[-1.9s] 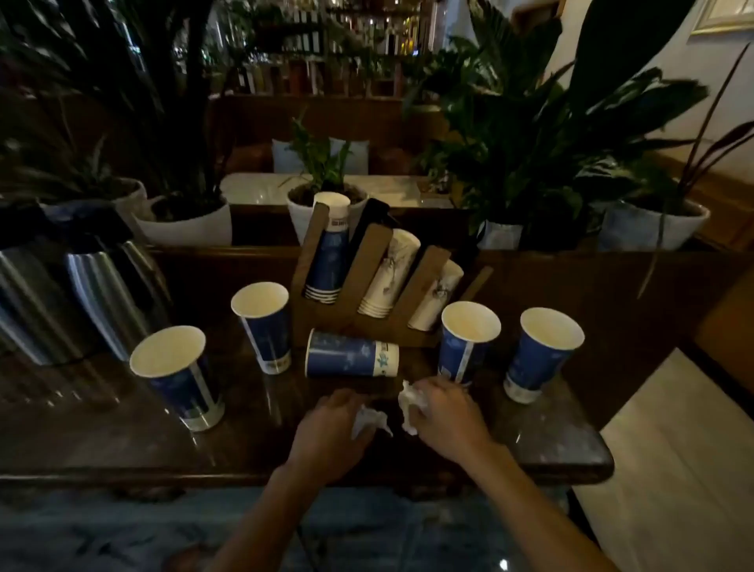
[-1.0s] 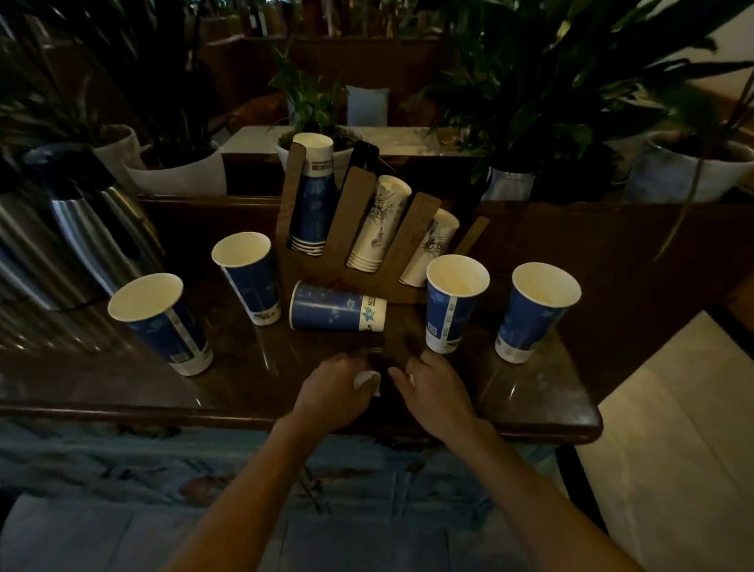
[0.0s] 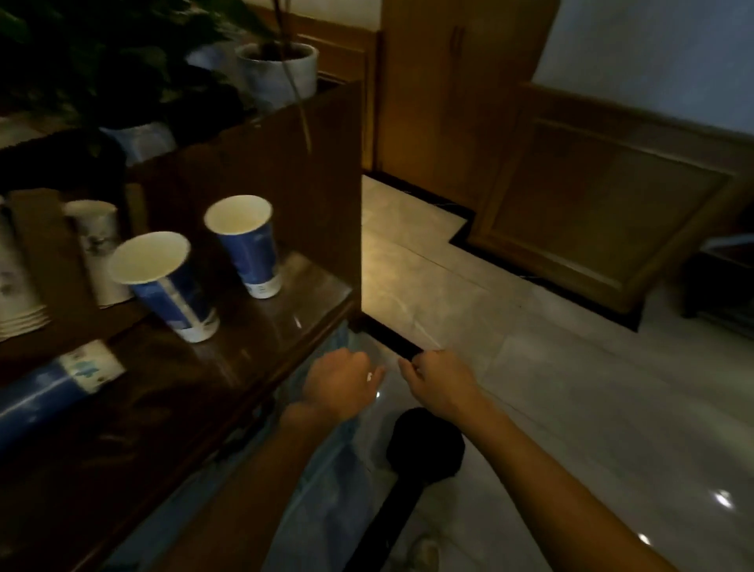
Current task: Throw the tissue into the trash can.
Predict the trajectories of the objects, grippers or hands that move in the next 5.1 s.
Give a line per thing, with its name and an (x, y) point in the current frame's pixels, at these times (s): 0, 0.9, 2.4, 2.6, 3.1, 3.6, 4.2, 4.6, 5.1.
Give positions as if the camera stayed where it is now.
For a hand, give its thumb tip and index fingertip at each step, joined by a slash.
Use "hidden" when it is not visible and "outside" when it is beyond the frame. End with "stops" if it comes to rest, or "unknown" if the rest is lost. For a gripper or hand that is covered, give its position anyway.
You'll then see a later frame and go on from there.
left hand: (384, 362)/(359, 367) (442, 385)/(427, 389) (445, 436)/(444, 428) (443, 433)/(442, 427) (410, 444)/(412, 434) (395, 453)/(404, 439) (399, 450)/(407, 438) (416, 437)/(411, 433) (425, 425)/(417, 423)
right hand: (399, 356)/(419, 383) (465, 406)/(471, 420) (454, 460)/(457, 466) (454, 460)/(457, 465) (448, 453)/(451, 461) (431, 439)/(439, 433) (431, 440)/(440, 433) (434, 443)/(440, 441) (446, 431)/(450, 426)

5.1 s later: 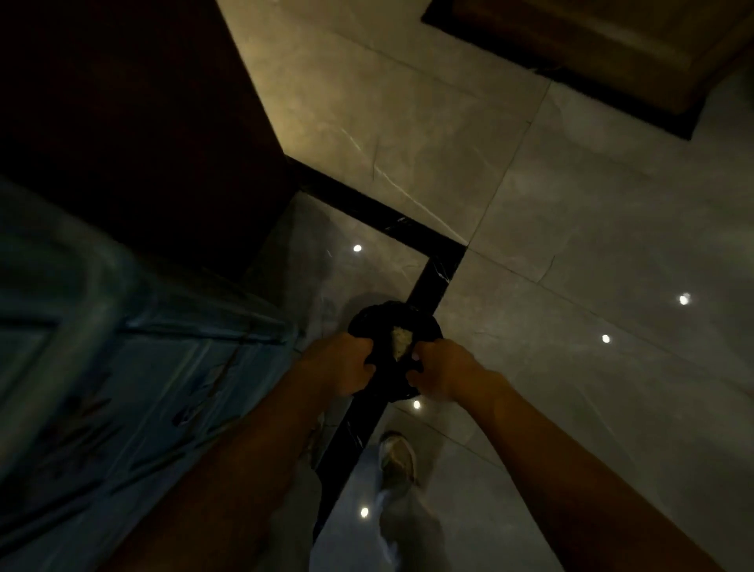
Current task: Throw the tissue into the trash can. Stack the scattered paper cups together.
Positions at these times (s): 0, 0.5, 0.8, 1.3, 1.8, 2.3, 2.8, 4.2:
left hand: (371, 364)/(360, 357) (274, 419)/(265, 381) outside unknown
right hand: (408, 371)/(416, 351) (312, 426)/(327, 380) outside/(135, 506) unknown

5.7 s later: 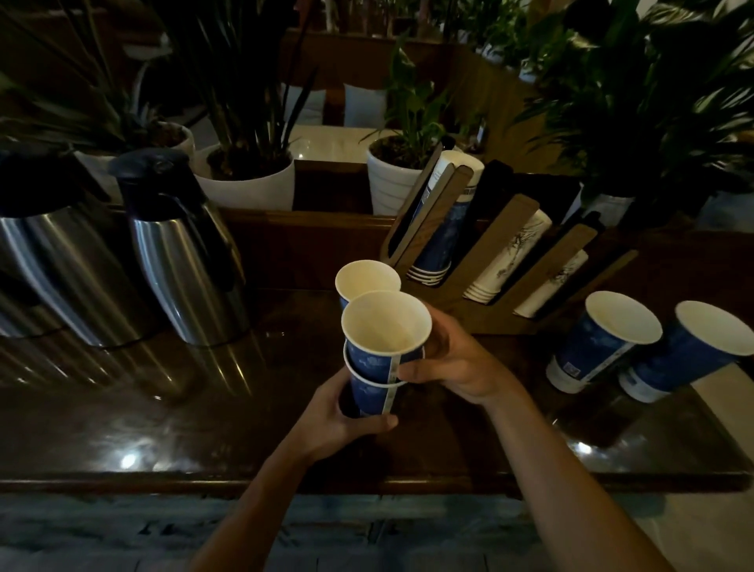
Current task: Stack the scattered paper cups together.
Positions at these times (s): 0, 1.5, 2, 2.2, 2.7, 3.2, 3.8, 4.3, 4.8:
blue paper cup: (375, 392) (367, 411) (355, 416) (353, 417) (355, 422) (355, 414) (362, 395) stops
blue paper cup: (366, 283) (366, 283) (366, 283) (366, 283) (366, 283) (366, 283) (366, 283) (349, 290) (367, 226)
blue paper cup: (385, 336) (365, 369) (357, 372) (355, 372) (346, 375) (343, 366) (366, 354) (368, 354) (371, 347)
left hand: (392, 420)/(384, 364) (403, 418)/(390, 374) (396, 409)/(389, 374) (396, 407)/(389, 372) (400, 408)/(391, 376) (398, 409)/(381, 358) (388, 414)/(357, 355) (388, 413)/(356, 348) (389, 410)/(360, 344)
right hand: (388, 362)/(379, 300) (336, 374)/(337, 356) (337, 369)/(340, 337) (338, 367)/(335, 343) (335, 373)/(342, 356) (316, 372)/(318, 353) (318, 284)/(339, 247) (331, 298)/(337, 258) (351, 180)/(351, 130)

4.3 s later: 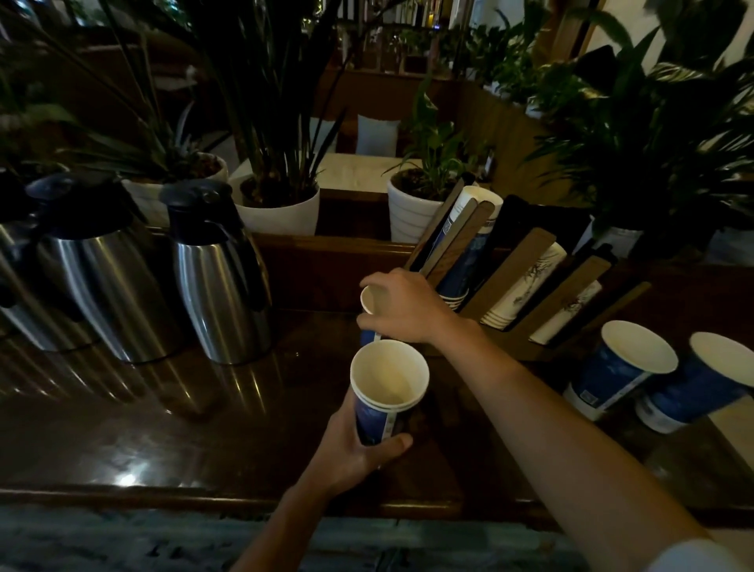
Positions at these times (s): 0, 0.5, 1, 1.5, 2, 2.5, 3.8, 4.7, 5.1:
blue paper cup: (383, 418) (385, 414) (393, 409) (383, 412) (382, 415) (386, 418) (382, 416) (471, 409) (517, 421)
blue paper cup: (372, 314) (400, 258) (413, 325) (389, 369) (375, 365) (422, 336) hidden (494, 365) (548, 376)
left hand: (410, 435)/(378, 370) (412, 433)/(384, 366) (420, 428)/(395, 364) (414, 426)/(397, 377) (415, 423)/(409, 375) (421, 419)/(397, 362) (417, 414)/(405, 362) (505, 436)/(472, 377) (553, 449)/(518, 388)
right hand: (356, 321)/(362, 283) (392, 216)/(389, 170) (387, 300)/(368, 247) (365, 382)/(349, 336) (342, 372)/(346, 359) (328, 380)/(338, 380) (353, 364)/(361, 369) (526, 304)/(512, 296) (596, 352)/(595, 301)

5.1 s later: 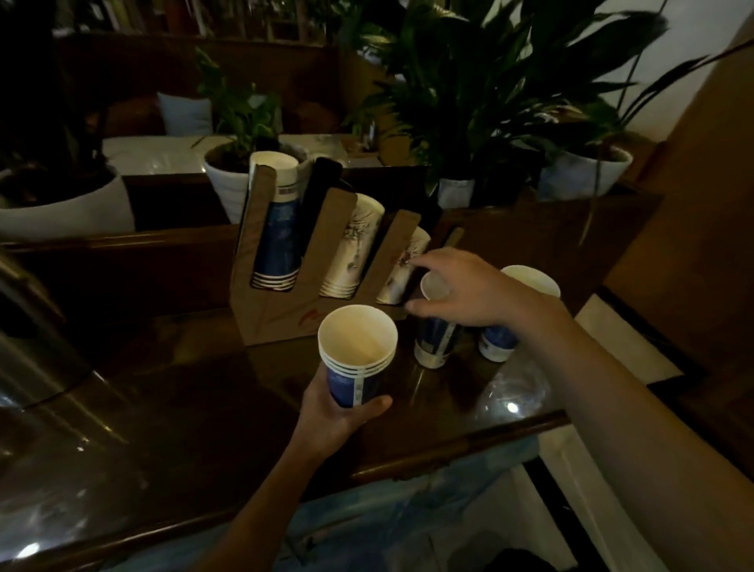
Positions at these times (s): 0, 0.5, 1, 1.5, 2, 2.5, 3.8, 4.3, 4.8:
blue paper cup: (355, 387) (355, 387) (357, 386) (357, 387) (350, 392) (347, 394) (351, 391) (347, 394) (375, 382)
blue paper cup: (357, 339) (355, 339) (357, 340) (358, 363) hidden hidden hidden hidden hidden
blue paper cup: (437, 327) (444, 315) (409, 230) (358, 315) (341, 342) (335, 347) (335, 345) (359, 337) (379, 330)
left hand: (388, 405)/(355, 354) (391, 406)/(353, 356) (391, 406)/(354, 355) (389, 403)/(357, 355) (385, 400)/(355, 352) (385, 397)/(358, 356) (383, 397)/(353, 358) (382, 399)/(359, 362) (408, 398)/(377, 354)
right hand: (407, 305)/(410, 254) (412, 289)/(405, 245) (395, 160)/(381, 133) (327, 289)/(314, 250) (317, 349)/(313, 309) (311, 352)/(315, 324) (335, 331)/(313, 316) (312, 340)/(324, 334) (415, 258)/(403, 240)

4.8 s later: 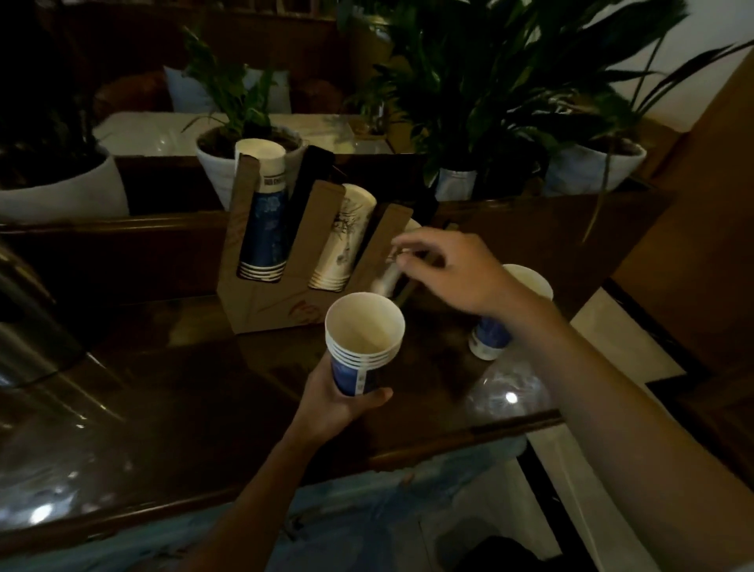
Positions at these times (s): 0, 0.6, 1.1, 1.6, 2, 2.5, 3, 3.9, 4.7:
blue paper cup: (358, 377) (372, 371) (377, 372) (380, 370) (381, 370) (375, 370) (371, 374) (369, 375) (377, 371)
blue paper cup: (365, 326) (371, 318) (376, 319) (381, 319) (384, 338) hidden hidden hidden hidden
blue paper cup: (507, 316) (513, 316) (503, 298) (485, 225) (414, 282) (367, 300) (366, 313) (364, 320) (369, 319)
left hand: (389, 396)/(363, 349) (402, 389)/(372, 348) (414, 387)/(377, 345) (413, 383)/(376, 340) (412, 381)/(375, 336) (410, 383)/(374, 337) (410, 378)/(379, 341) (406, 373)/(375, 331) (408, 374)/(376, 339)
right hand: (400, 256)/(390, 237) (504, 316)/(479, 266) (470, 267)/(470, 234) (420, 172)/(423, 141) (350, 235)/(364, 211) (334, 291)/(363, 267) (325, 315)/(349, 284) (356, 333)/(341, 300) (332, 324)/(354, 322)

